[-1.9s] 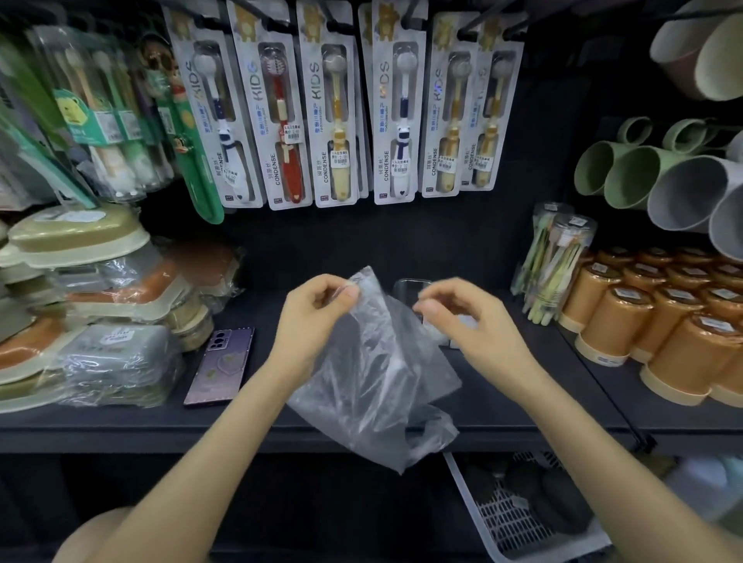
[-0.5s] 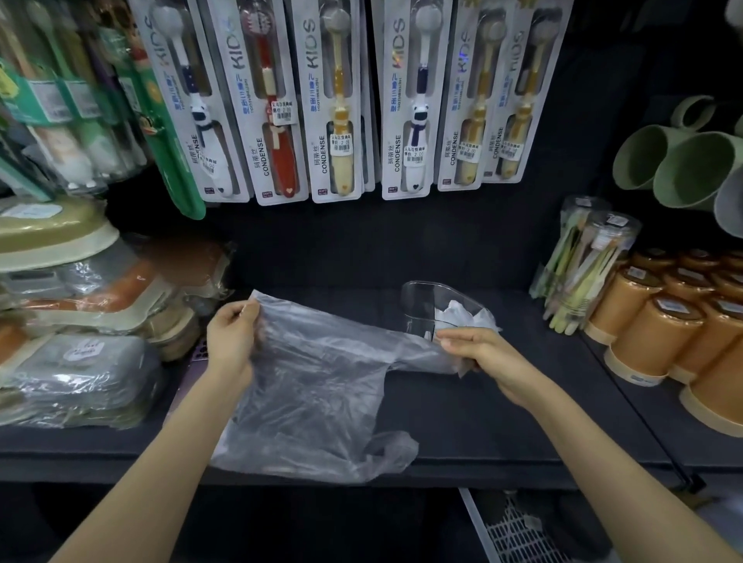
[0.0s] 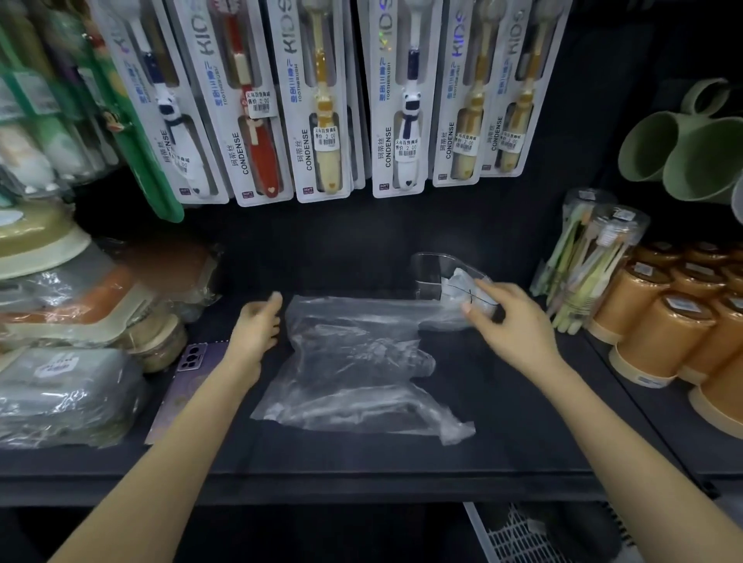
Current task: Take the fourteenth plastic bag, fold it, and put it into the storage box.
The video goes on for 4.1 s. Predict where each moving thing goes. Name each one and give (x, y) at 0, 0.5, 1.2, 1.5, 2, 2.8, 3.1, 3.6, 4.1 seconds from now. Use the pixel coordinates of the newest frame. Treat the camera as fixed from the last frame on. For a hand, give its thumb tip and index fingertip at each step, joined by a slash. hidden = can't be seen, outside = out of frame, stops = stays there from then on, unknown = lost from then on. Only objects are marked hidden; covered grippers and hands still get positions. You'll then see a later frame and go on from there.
translucent plastic bag: (354, 366) (363, 375) (373, 374) (376, 379) (389, 387) (379, 394) (366, 400) (381, 397) (379, 395)
left hand: (282, 292)/(279, 305) (311, 412)/(302, 399) (301, 430)/(297, 416) (307, 418)/(299, 424) (347, 435)/(339, 395) (349, 393)/(333, 352) (343, 346)/(333, 327) (343, 343)/(329, 319) (356, 430)/(350, 372)
right hand: (464, 305)/(471, 283) (437, 418)/(443, 413) (487, 421)/(481, 397) (500, 417)/(491, 405) (431, 435)/(421, 402) (414, 428)/(408, 372) (360, 346)/(372, 317) (414, 342)/(423, 319) (442, 409)/(444, 373)

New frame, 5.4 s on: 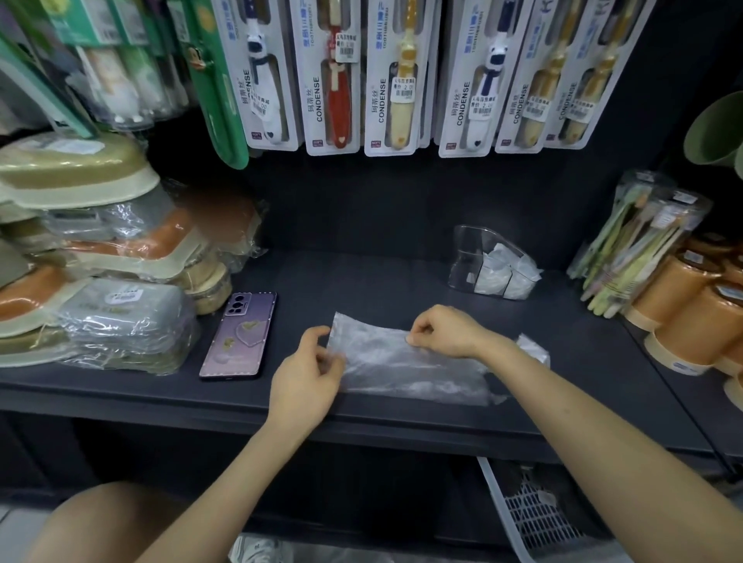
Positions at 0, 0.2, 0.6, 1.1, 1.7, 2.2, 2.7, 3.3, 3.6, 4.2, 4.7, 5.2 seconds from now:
translucent plastic bag: (401, 366) (401, 362) (418, 364) (419, 358) (429, 367) (423, 367) (423, 361) (410, 353) (407, 350) (425, 355) stops
left hand: (340, 352)/(329, 328) (331, 346)/(327, 330) (387, 354)/(378, 318) (392, 364)/(377, 317) (390, 365)/(378, 320) (387, 364)/(379, 321) (387, 359)/(377, 332) (359, 338)/(356, 353) (361, 325)/(351, 332) (404, 346)/(385, 314) (405, 354)/(389, 317) (408, 353)/(389, 318)
right hand: (405, 336)/(413, 348) (412, 331)/(418, 350) (417, 331)/(423, 344) (397, 357)/(404, 341) (488, 352)/(495, 322) (461, 375)/(468, 346) (455, 387)/(455, 397) (450, 340)/(454, 344) (457, 346)/(467, 362) (463, 347)/(473, 363) (419, 371)/(419, 358) (427, 354)/(433, 336)

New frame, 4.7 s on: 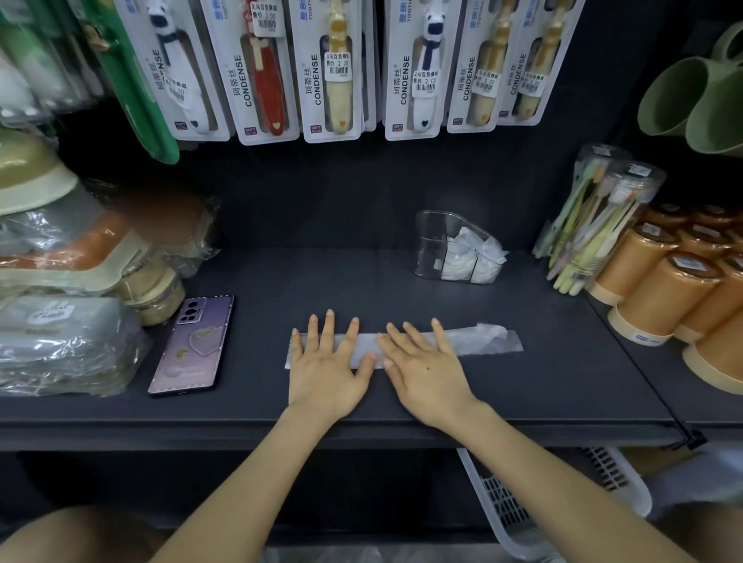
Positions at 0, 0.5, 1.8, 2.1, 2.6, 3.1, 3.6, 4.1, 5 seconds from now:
translucent plastic bag: (383, 347) (387, 348) (386, 368) (376, 353) (373, 332) (377, 361) (398, 369) (415, 372) (420, 376)
left hand: (371, 349)/(354, 312) (374, 348)/(354, 313) (448, 397)/(435, 348) (422, 369)/(420, 345) (394, 348)/(388, 329) (365, 329)/(349, 313) (361, 329)/(369, 310) (403, 369)/(407, 333) (392, 352)/(400, 322)
right hand: (386, 365)/(388, 351) (392, 348)/(400, 327) (453, 344)/(459, 363) (435, 305)/(427, 332) (402, 348)/(396, 354) (404, 360)/(409, 374) (431, 368)/(434, 379) (449, 344)/(444, 348) (460, 397)/(455, 345)

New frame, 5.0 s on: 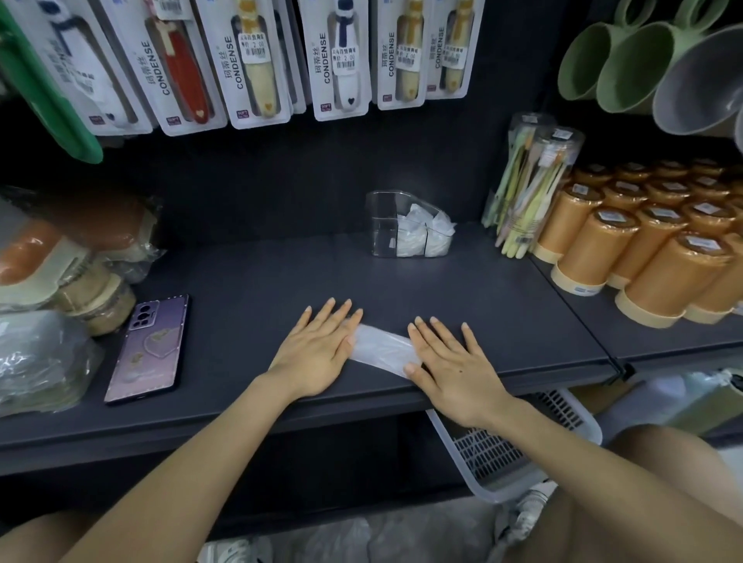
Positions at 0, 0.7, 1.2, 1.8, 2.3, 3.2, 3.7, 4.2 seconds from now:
translucent plastic bag: (381, 349) (380, 345) (375, 331) (379, 319) (376, 326) (373, 341) (388, 302) (429, 243)
left hand: (352, 331)/(359, 301) (349, 331)/(356, 301) (353, 314)/(354, 292) (373, 324)/(378, 316) (364, 324)/(370, 314) (369, 325)/(365, 313) (383, 316)/(375, 302) (391, 249)/(379, 235)
right hand: (415, 361)/(412, 317) (418, 347)/(433, 363) (412, 330)/(418, 336) (404, 266)/(404, 257) (376, 327)/(369, 322) (387, 312)/(374, 301) (402, 284)/(400, 291) (442, 250)/(441, 249)

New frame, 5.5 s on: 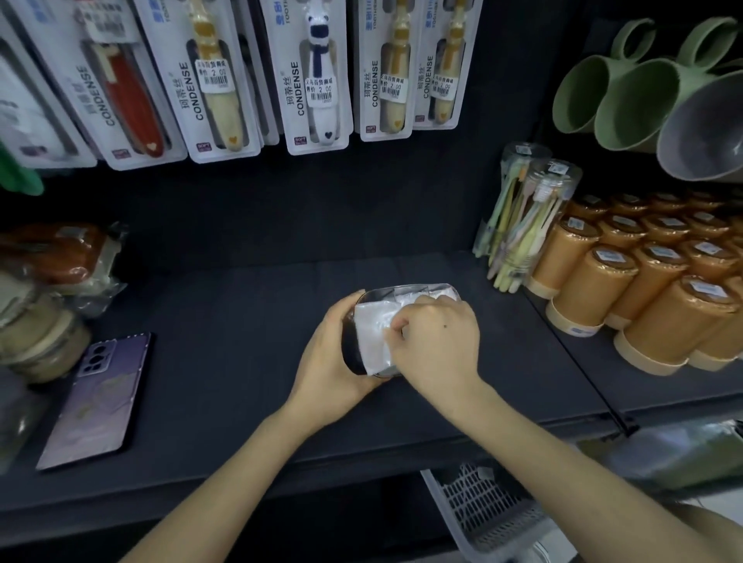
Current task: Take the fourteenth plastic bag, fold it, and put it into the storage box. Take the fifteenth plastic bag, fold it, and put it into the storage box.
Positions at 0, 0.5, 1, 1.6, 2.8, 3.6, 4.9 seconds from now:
translucent plastic bag: (375, 334) (367, 353) (358, 353) (360, 361) (348, 333) (348, 333) hidden
clear plastic storage box: (401, 325) (393, 350) (387, 357) (397, 360) (384, 311) stops
translucent plastic bag: hidden hidden hidden hidden outside outside (338, 557)
left hand: (403, 372)/(365, 290) (396, 397)/(357, 311) (388, 399)/(351, 312) (387, 405)/(356, 318) (287, 453)/(283, 421) (281, 442)/(283, 411) (274, 393)/(280, 392)
right hand: (405, 334)/(403, 349) (380, 383)/(395, 376) (359, 363)/(379, 353) (350, 371)/(364, 349) outside outside (447, 365)/(434, 328)

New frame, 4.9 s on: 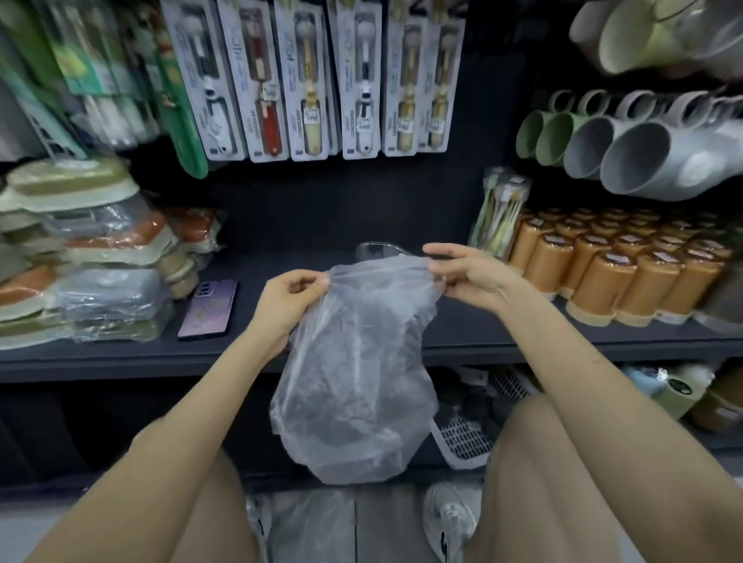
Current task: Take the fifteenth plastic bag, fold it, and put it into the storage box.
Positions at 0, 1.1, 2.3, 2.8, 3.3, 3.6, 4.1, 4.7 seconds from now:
translucent plastic bag: (358, 369) (346, 305) (326, 301) (335, 265) (328, 279) (321, 288) (322, 297) (333, 305)
left hand: (328, 280)/(331, 280) (282, 263)/(283, 272) (289, 247)/(296, 253) (259, 215)/(271, 246) (281, 292)/(287, 289) (273, 302)/(281, 302) (255, 309)/(260, 327) (266, 334)/(268, 331)
right hand: (426, 271)/(420, 252) (366, 266)/(362, 275) (365, 246)/(357, 266) (374, 230)/(376, 234) (355, 245)/(364, 238) (357, 318)/(362, 299) (391, 320)/(392, 308) (411, 330)/(403, 306)

